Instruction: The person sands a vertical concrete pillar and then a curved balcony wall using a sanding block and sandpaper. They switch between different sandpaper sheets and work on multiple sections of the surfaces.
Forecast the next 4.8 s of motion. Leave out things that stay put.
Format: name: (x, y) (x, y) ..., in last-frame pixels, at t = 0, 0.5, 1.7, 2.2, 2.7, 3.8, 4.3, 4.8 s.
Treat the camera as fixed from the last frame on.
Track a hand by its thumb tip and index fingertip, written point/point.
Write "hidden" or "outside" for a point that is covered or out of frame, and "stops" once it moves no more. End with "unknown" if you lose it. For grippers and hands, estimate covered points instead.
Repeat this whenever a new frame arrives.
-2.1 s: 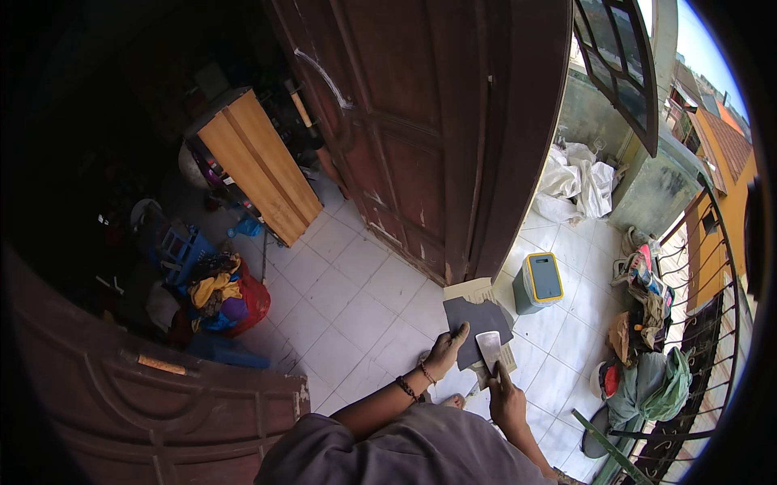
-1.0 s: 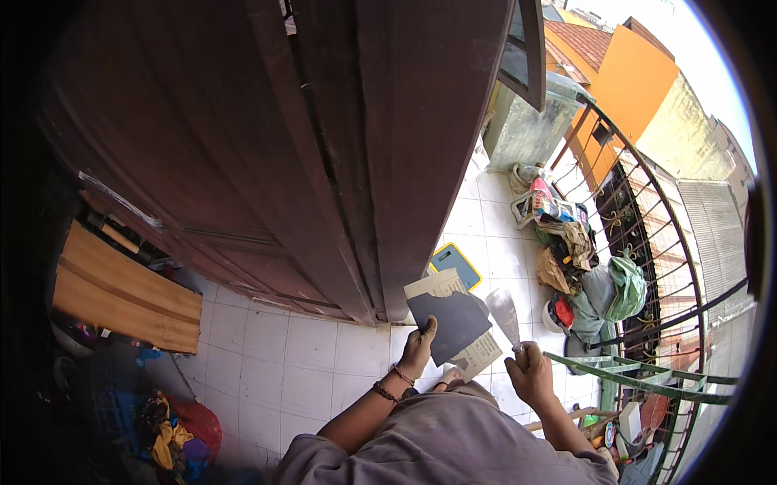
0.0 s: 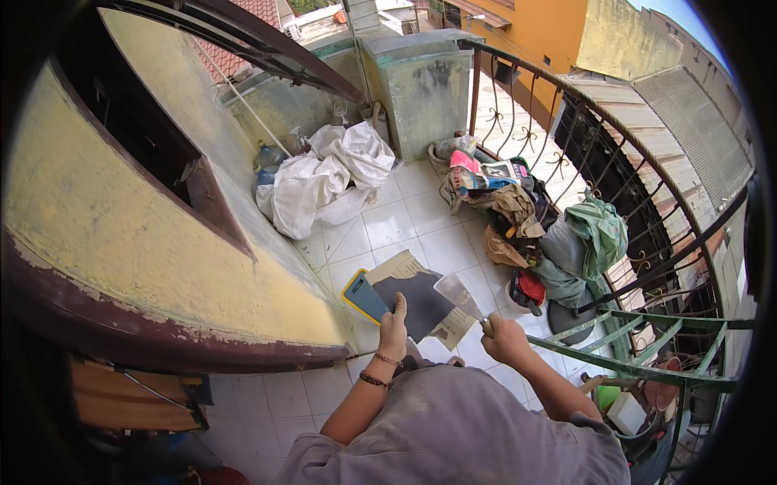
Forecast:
torn black and beige sandpaper sheets: (420, 302) (471, 238) (413, 108) (399, 79) (389, 50) (381, 46) (390, 53) (395, 54)
metal putty knife with pale handle: (476, 314) (517, 265) (448, 130) (461, 102) (448, 65) (392, 47) stops
folded gray sandpaper pad: hidden hidden hidden hidden (380, 55) (376, 53) (343, 72) (357, 85)
left hand: (398, 293)/(406, 316) (456, 221)/(451, 249) (403, 99)/(410, 114) (395, 67)/(398, 76) (380, 37)/(382, 45) (376, 44)/(374, 48) (334, 69)/(332, 72) (348, 85)/(346, 88)
right hand: (486, 337)/(491, 327) (516, 283)/(522, 281) (463, 128)/(461, 124) (455, 102)/(461, 104) (436, 64)/(441, 66) (377, 48)/(389, 49) (386, 50)/(398, 50) (377, 53)/(380, 52)

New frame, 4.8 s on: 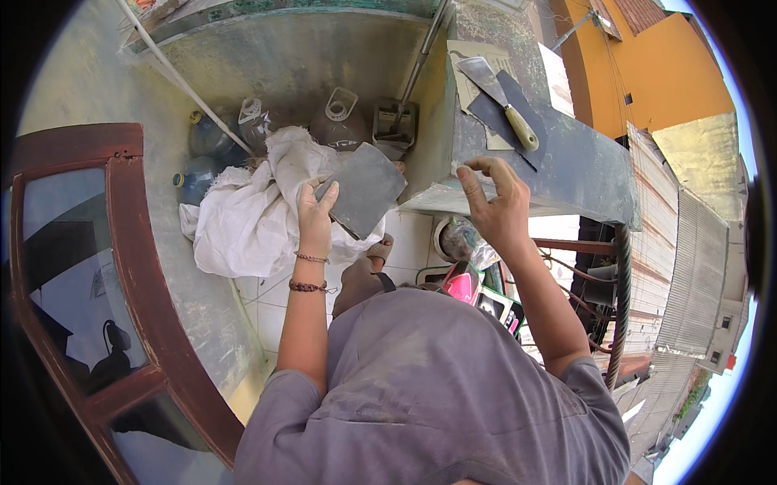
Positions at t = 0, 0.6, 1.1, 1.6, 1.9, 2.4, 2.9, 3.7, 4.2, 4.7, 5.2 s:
folded gray sandpaper pad: (362, 190) (444, 302) (440, 244) (438, 224) (442, 206) (470, 181) (464, 179) (438, 196) (452, 189) (435, 193) (423, 196)
left hand: (339, 188)/(335, 180) (440, 325)/(438, 303) (443, 204)/(435, 174) (430, 198)/(432, 174) (416, 192)/(428, 179) (410, 197)/(424, 189) (407, 193)/(421, 187) (409, 192)/(420, 181) (401, 182)/(418, 175) (397, 186)/(410, 178) (373, 201)/(374, 187)
right hand: (461, 174)/(472, 165) (450, 286)/(443, 289) (446, 234)/(449, 225) (431, 217)/(459, 208) (434, 197)/(469, 202) (461, 176)/(490, 169) (451, 175)/(468, 166) (429, 190)/(442, 183) (442, 184)/(460, 177) (446, 176)/(468, 172) (420, 197)/(433, 197)

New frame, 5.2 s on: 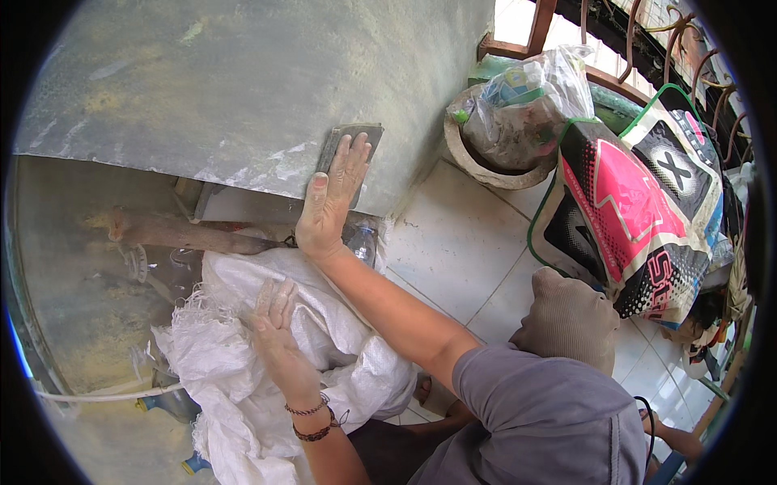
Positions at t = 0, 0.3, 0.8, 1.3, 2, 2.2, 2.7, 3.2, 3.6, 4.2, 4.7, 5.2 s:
folded gray sandpaper pad: (346, 164) (351, 173) (364, 174) (213, 65) hidden (174, 81) (244, 77) (135, 190) (128, 144) (89, 139) hidden hidden
left hand: (255, 318)/(253, 283) (292, 333)/(296, 302) (282, 346)/(284, 316) (253, 329)/(262, 292) (217, 307)/(223, 272) (217, 305)/(214, 276) (329, 264)/(261, 224) (214, 224)/(111, 212) (158, 147)/(111, 124) (108, 159)/(91, 115) unknown
right hand: (340, 173)/(365, 141) (344, 180)/(370, 160) (330, 189)/(355, 150) (178, 116)/(161, 58) unknown

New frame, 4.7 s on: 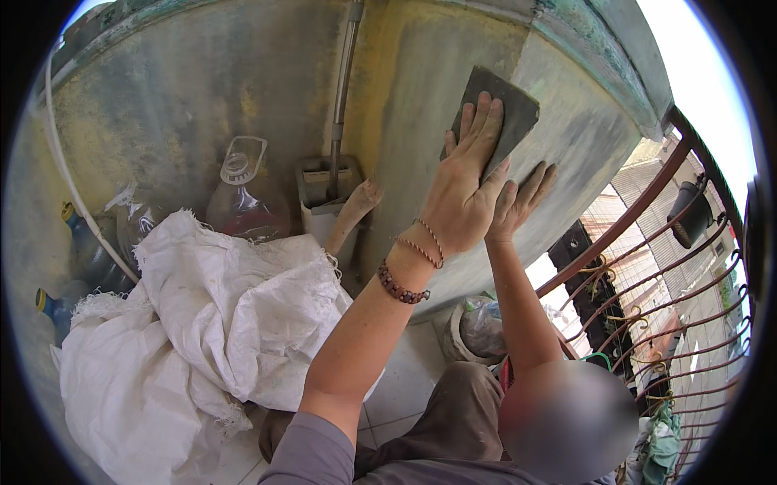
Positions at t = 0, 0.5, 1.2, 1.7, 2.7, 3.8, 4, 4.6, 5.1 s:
folded gray sandpaper pad: (492, 122) (479, 114) (399, 276) (384, 283) (448, 208) (463, 132) (432, 228) (410, 217) (362, 321)
left hand: (490, 180)/(478, 124) (485, 173)/(473, 123) (420, 288)/(403, 259) (405, 286)/(390, 266) (468, 230)/(447, 183) (465, 202)/(441, 152) (449, 243)/(428, 202) (420, 242)/(408, 225) (363, 319)/(352, 324)
right hand: (514, 181)/(545, 162) (513, 180)/(544, 160) (522, 176)/(554, 156) (523, 172)/(559, 154) (512, 184)/(543, 165) (503, 178)/(525, 159) (506, 181)/(530, 161) (505, 190)/(530, 171) (494, 196)/(515, 177)

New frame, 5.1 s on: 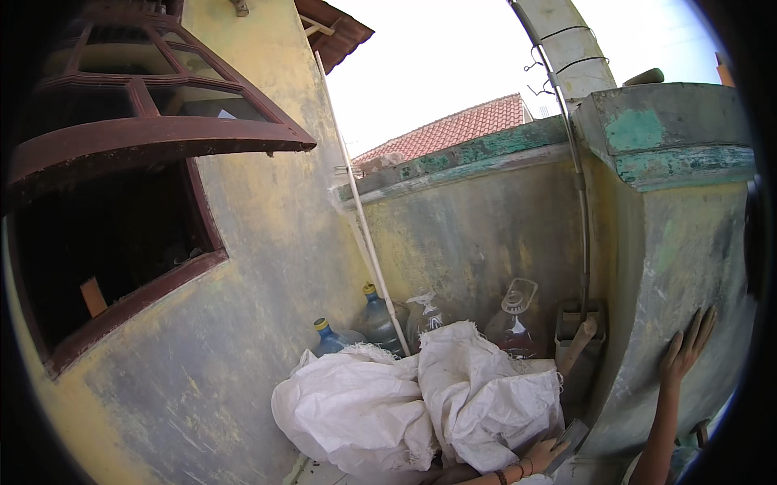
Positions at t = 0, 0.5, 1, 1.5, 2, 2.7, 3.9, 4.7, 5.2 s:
folded gray sandpaper pad: (567, 445) (568, 457) (582, 460) (589, 469) (586, 480) (578, 477) (571, 483) (572, 476) (572, 477)
left hand: (568, 442)/(558, 446) (565, 451)/(564, 448) (651, 334)/(630, 302) (638, 384)/(617, 361) (648, 353)/(626, 328) (635, 386)/(618, 361) (647, 340)/(627, 311) (640, 336)/(624, 317) (629, 323)/(615, 329)
right hand: (688, 329)/(704, 306) (595, 449)/(597, 448) (593, 463)/(603, 469) (600, 465)/(605, 468) (598, 476)/(605, 481) (582, 484)/outside outside stops

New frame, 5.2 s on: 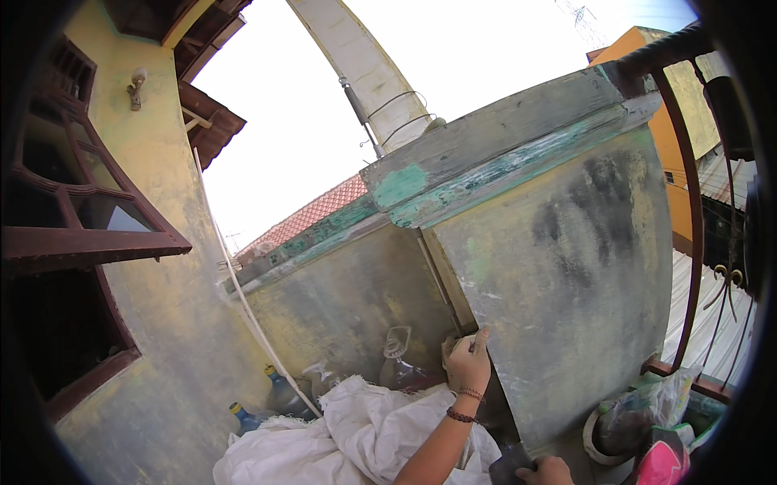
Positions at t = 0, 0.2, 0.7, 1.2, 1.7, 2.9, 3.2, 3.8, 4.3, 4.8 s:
folded gray sandpaper pad: (511, 467) (511, 469) (513, 480) (523, 477) (518, 478) (492, 362) (504, 332) (482, 273) (480, 314) (481, 318)
left hand: (486, 329)/(478, 339) (476, 320)/(472, 335) (481, 337)/(476, 338) (506, 350)/(487, 337) (515, 319)/(486, 289) (502, 407)/(502, 406) (500, 404)/(497, 370) (523, 409)/(509, 372) (522, 419)/(514, 380) (520, 421)/(514, 381)
right hand: (516, 471)/(531, 469) (517, 472)/(531, 471) (515, 475)/(534, 476) (523, 472)/(539, 475) (520, 472)/(538, 477) (467, 386)/(500, 340) (492, 348)/(508, 309) (451, 289)/(462, 245) (458, 324)/(465, 285) (470, 327)/(474, 292)

